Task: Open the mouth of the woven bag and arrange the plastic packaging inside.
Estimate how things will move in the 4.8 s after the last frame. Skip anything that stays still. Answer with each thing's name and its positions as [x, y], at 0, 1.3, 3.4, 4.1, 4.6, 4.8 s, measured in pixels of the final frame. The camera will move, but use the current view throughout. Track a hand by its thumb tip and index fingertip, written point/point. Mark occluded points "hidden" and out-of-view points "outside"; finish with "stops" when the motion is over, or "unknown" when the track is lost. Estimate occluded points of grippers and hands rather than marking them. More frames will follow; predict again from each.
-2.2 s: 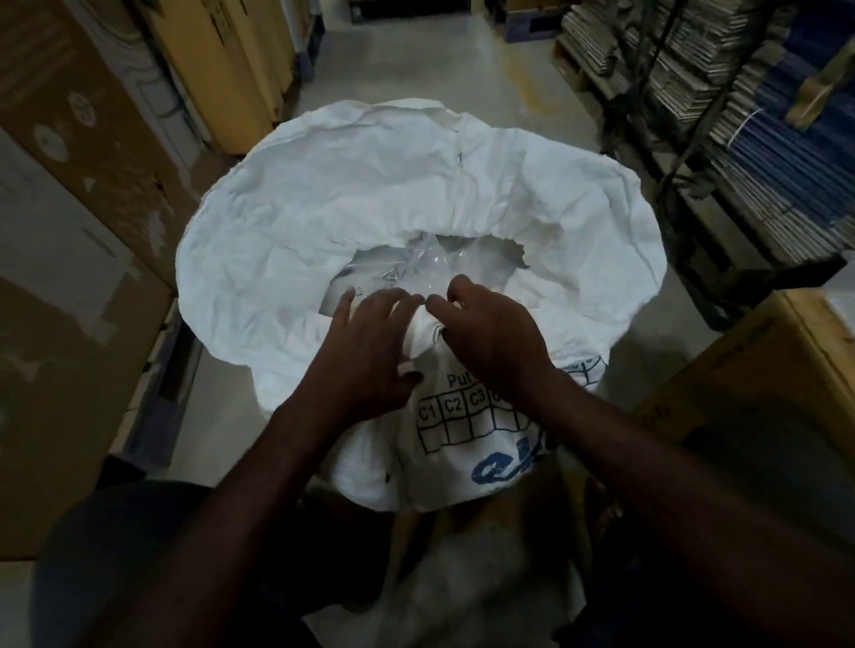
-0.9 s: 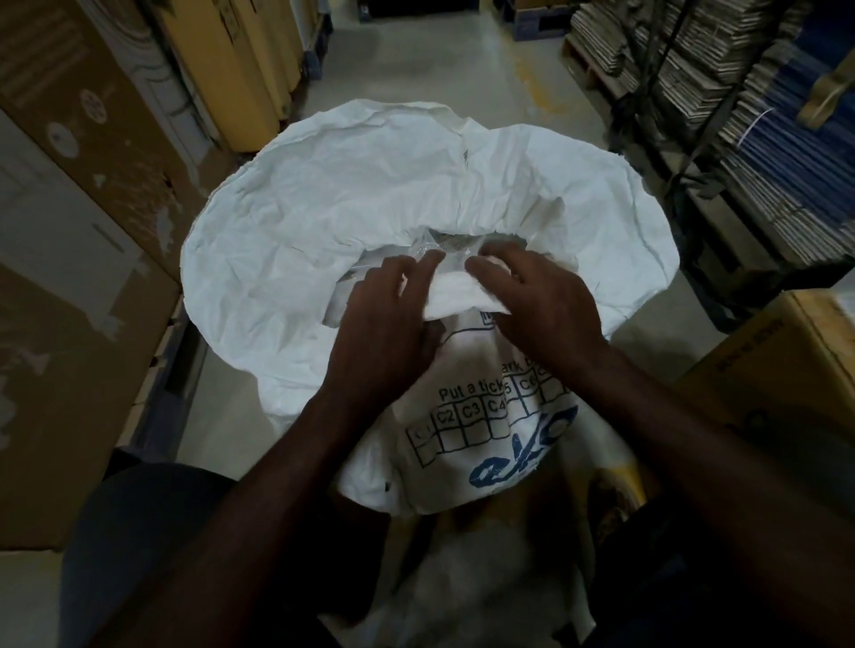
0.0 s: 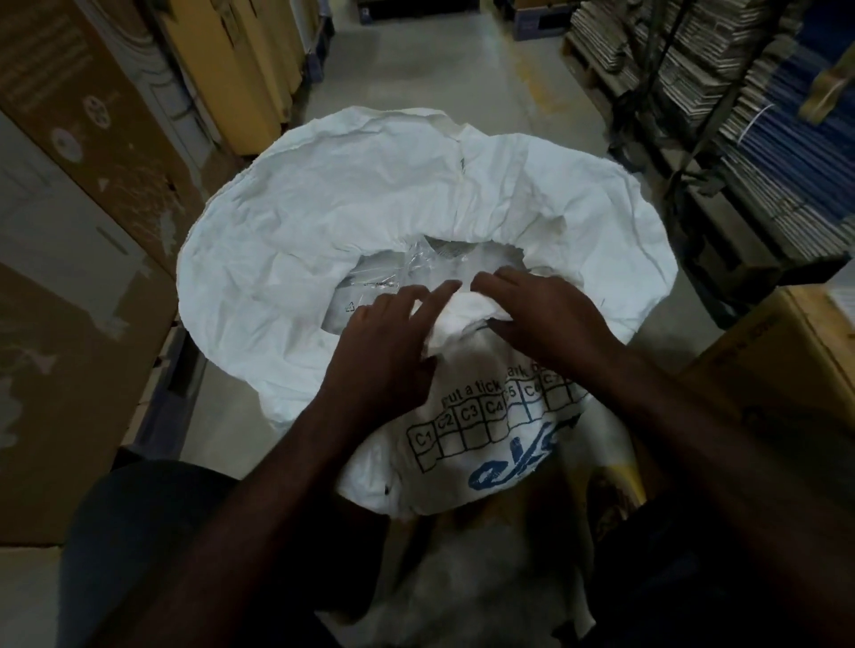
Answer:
white woven sack: [425, 299] [417, 289] [483, 241] [437, 282] [450, 274] [431, 279]
left hand: [435, 358]/[448, 284] [456, 379]/[451, 330] [558, 255]/[590, 242] [343, 330]/[362, 307] [376, 329]/[422, 273] [469, 336]/[456, 263]
right hand: [487, 323]/[471, 285] [493, 351]/[472, 324] [612, 350]/[631, 304] [497, 392]/[457, 281] [530, 272]/[502, 235] [487, 286]/[470, 245]

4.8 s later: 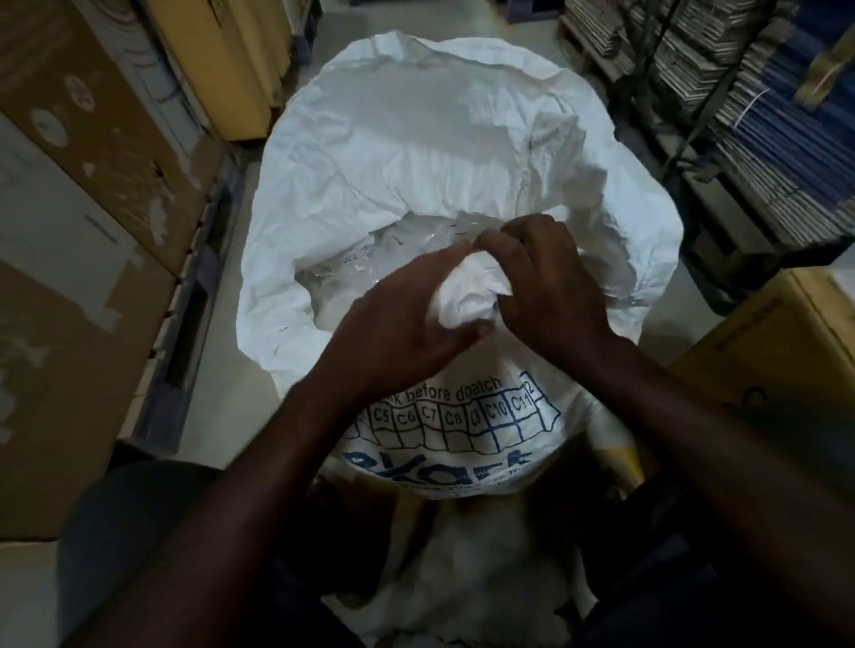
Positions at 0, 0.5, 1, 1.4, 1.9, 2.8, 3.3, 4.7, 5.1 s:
white woven sack: [448, 261] [450, 276] [441, 278] [446, 281] [433, 285] [425, 299] [429, 278] [404, 285] [401, 288]
left hand: [488, 318]/[473, 244] [433, 295]/[449, 222] [455, 316]/[448, 282] [470, 321]/[486, 278] [451, 339]/[445, 317] [473, 370]/[474, 343] [479, 376]/[510, 342] [330, 339]/[347, 282] [416, 307]/[393, 227]
right hand: [503, 268]/[488, 225] [556, 268]/[528, 222] [519, 309]/[505, 220] [493, 342]/[480, 256] [527, 306]/[494, 264] [504, 367]/[482, 327] [517, 280]/[477, 249] [434, 385]/[422, 328] [470, 351]/[416, 320]

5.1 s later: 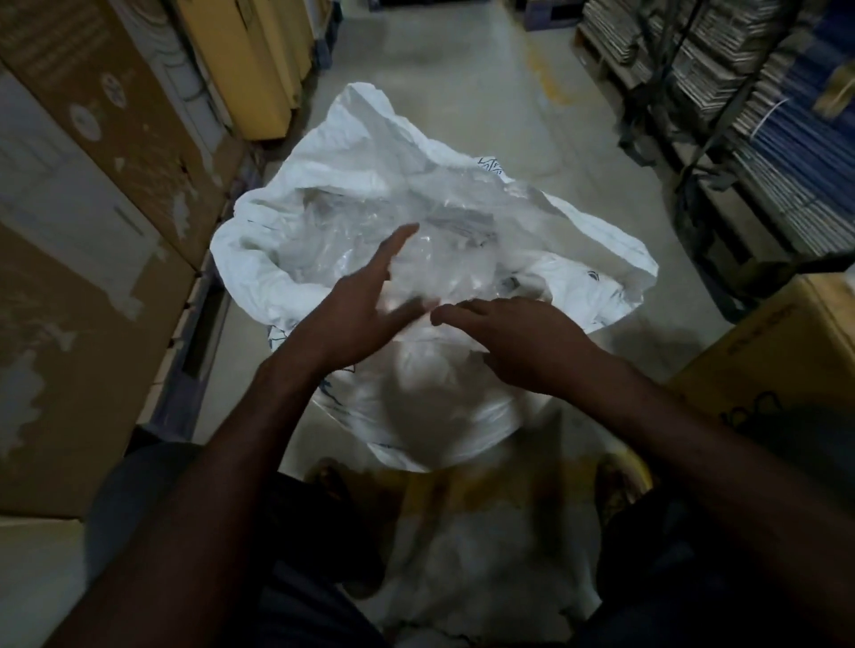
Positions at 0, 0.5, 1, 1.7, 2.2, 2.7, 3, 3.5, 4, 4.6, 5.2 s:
left hand: [436, 298]/[416, 221] [417, 293]/[425, 273] [445, 321]/[434, 239] [411, 301]/[430, 238] [390, 293]/[409, 246] [401, 339]/[407, 294] [402, 316]/[397, 316] [423, 356]/[425, 313] [421, 370]/[399, 293] [385, 353]/[405, 280] [412, 359]/[444, 312]
right hand: [485, 344]/[435, 312] [480, 336]/[435, 299] [477, 270]/[461, 235] [461, 290]/[453, 241] [488, 281]/[456, 245] [461, 315]/[452, 272] [473, 322]/[460, 296] [467, 319]/[451, 322] [453, 380]/[444, 321] [469, 340]/[456, 325] [517, 249]/[524, 207]

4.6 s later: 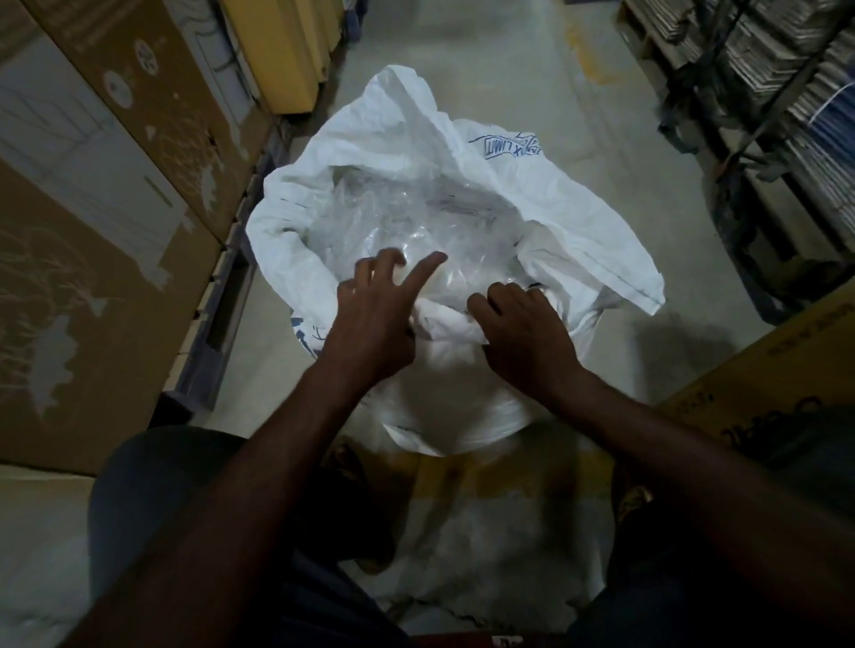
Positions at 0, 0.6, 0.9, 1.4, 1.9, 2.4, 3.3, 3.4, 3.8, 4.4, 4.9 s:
white woven sack: [438, 262] [445, 249] [446, 272] [459, 259] [463, 276] [577, 233] [521, 223] [523, 222] [512, 212] [502, 209] [500, 209]
left hand: [410, 336]/[435, 261] [437, 343]/[472, 296] [408, 332]/[449, 299] [440, 339]/[483, 307] [455, 313]/[486, 293] [486, 236]/[502, 231] [430, 265]/[437, 249] [433, 263]/[440, 246] [463, 237]/[458, 205] [495, 243]/[482, 195] [457, 218]/[480, 188]
right hand: [498, 327]/[484, 310] [555, 234]/[563, 190] [608, 254]/[628, 239] [504, 226]/[475, 210] [579, 194]/[571, 177] [716, 285]/[747, 279] [492, 290]/[485, 220] [501, 299]/[479, 218] [494, 211]/[497, 204] [533, 207]/[504, 188] [531, 208]/[510, 168]

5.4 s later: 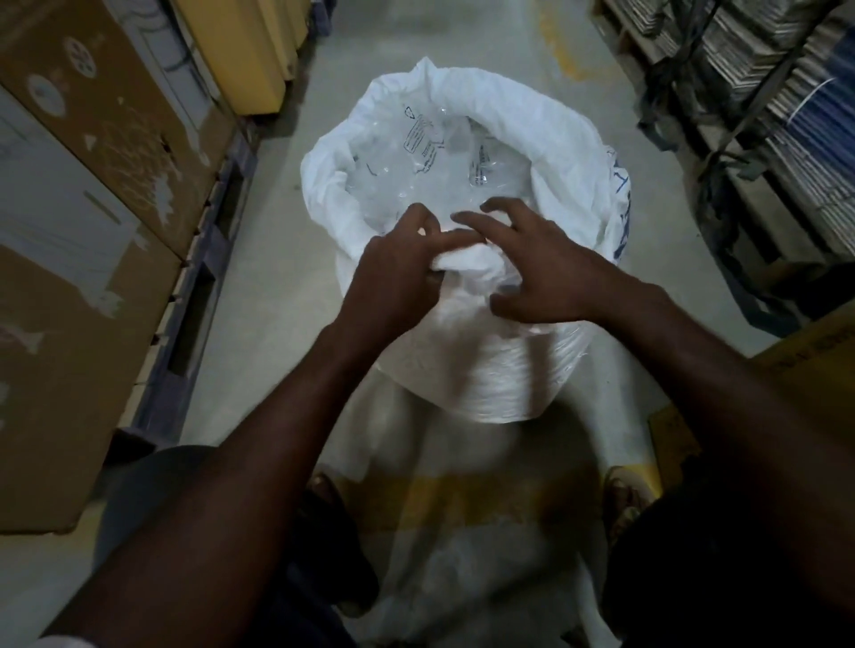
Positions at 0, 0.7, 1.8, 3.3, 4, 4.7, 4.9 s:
white woven sack: [465, 238] [462, 237] [467, 239] [465, 236] [491, 286] [533, 297] [528, 293]
left hand: [438, 260]/[475, 225] [451, 285]/[454, 265] [483, 320]/[473, 259] [458, 315]/[482, 307] [382, 316]/[395, 304] [490, 310]/[495, 272] [466, 302]/[469, 272]
right hand: [495, 300]/[464, 216] [499, 307]/[466, 242] [556, 280]/[513, 226] [579, 263]/[558, 238] [494, 400]/[497, 386] [523, 308]/[518, 272] [561, 320]/[553, 272]

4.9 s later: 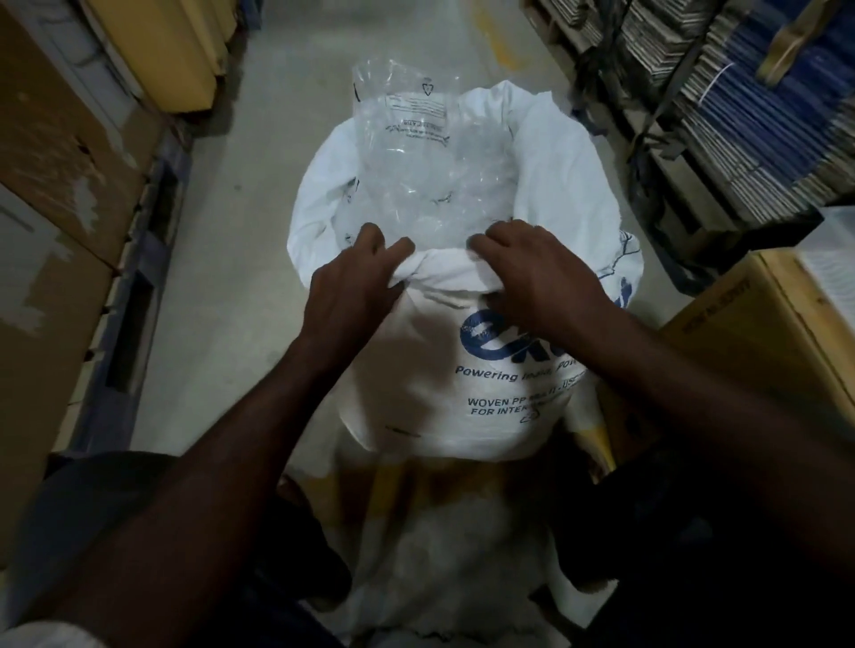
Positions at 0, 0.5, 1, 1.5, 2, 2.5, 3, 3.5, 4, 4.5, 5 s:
white woven sack: [460, 270] [454, 270] [451, 274] [442, 280] [444, 276] [433, 278] [425, 292] [432, 294] stops
left hand: [402, 283]/[402, 254] [445, 294]/[448, 251] [499, 308]/[467, 258] [436, 306]/[456, 279] [481, 314]/[463, 283] [455, 341]/[467, 326] [307, 320]/[319, 271] [387, 330]/[376, 260] [384, 316]/[394, 275] [452, 329]/[420, 310] [396, 345]/[416, 307]
right hand: [492, 294]/[480, 248] [470, 305]/[458, 253] [537, 249]/[534, 227] [514, 310]/[486, 245] [517, 288]/[494, 270] [528, 297]/[540, 228] [419, 388]/[432, 360] [478, 272]/[462, 268] [483, 337]/[450, 264] [516, 274]/[504, 249] [516, 299]/[506, 280]

